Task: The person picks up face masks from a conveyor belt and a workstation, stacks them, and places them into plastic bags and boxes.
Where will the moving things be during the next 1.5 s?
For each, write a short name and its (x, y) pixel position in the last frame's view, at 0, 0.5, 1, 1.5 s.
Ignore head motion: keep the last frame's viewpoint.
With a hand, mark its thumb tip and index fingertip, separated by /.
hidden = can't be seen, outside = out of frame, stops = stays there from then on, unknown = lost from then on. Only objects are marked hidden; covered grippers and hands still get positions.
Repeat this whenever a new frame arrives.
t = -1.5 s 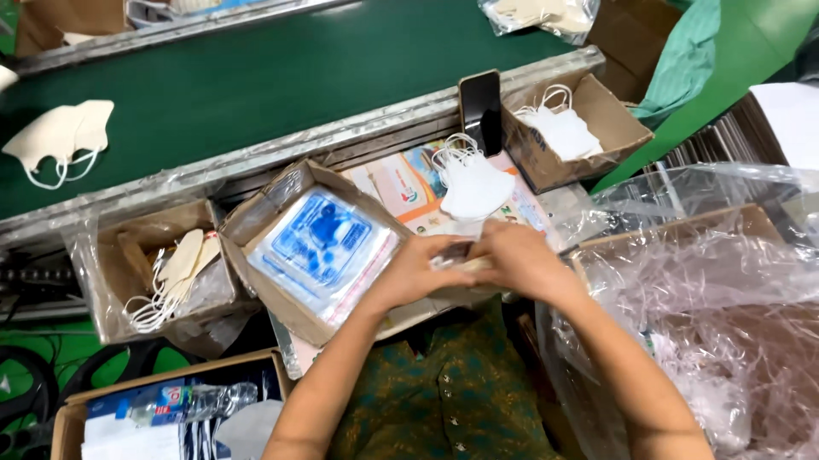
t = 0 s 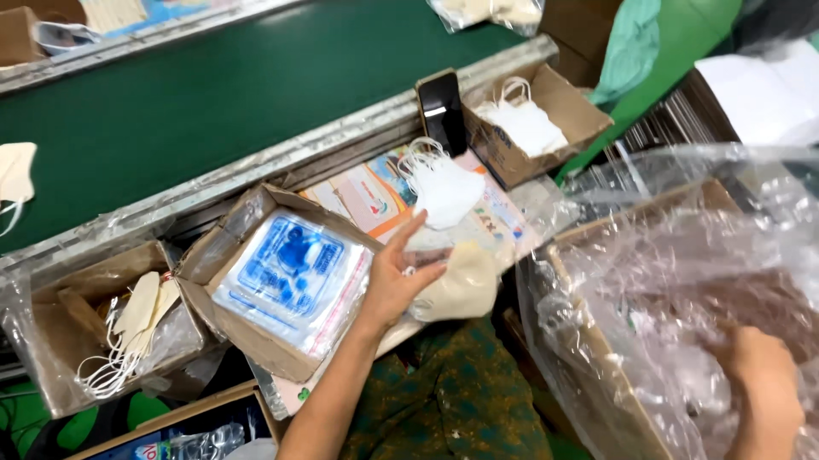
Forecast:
clear plastic bag of cream face masks: (454, 281) (452, 290) (431, 291) (363, 96)
left hand: (443, 269)/(424, 212) (424, 273)/(427, 230) (378, 249)/(374, 257) (212, 175)/(174, 150)
right hand: (703, 329)/(702, 305) (498, 261)/(479, 247) (492, 248)/(493, 255) (415, 127)/(409, 106)

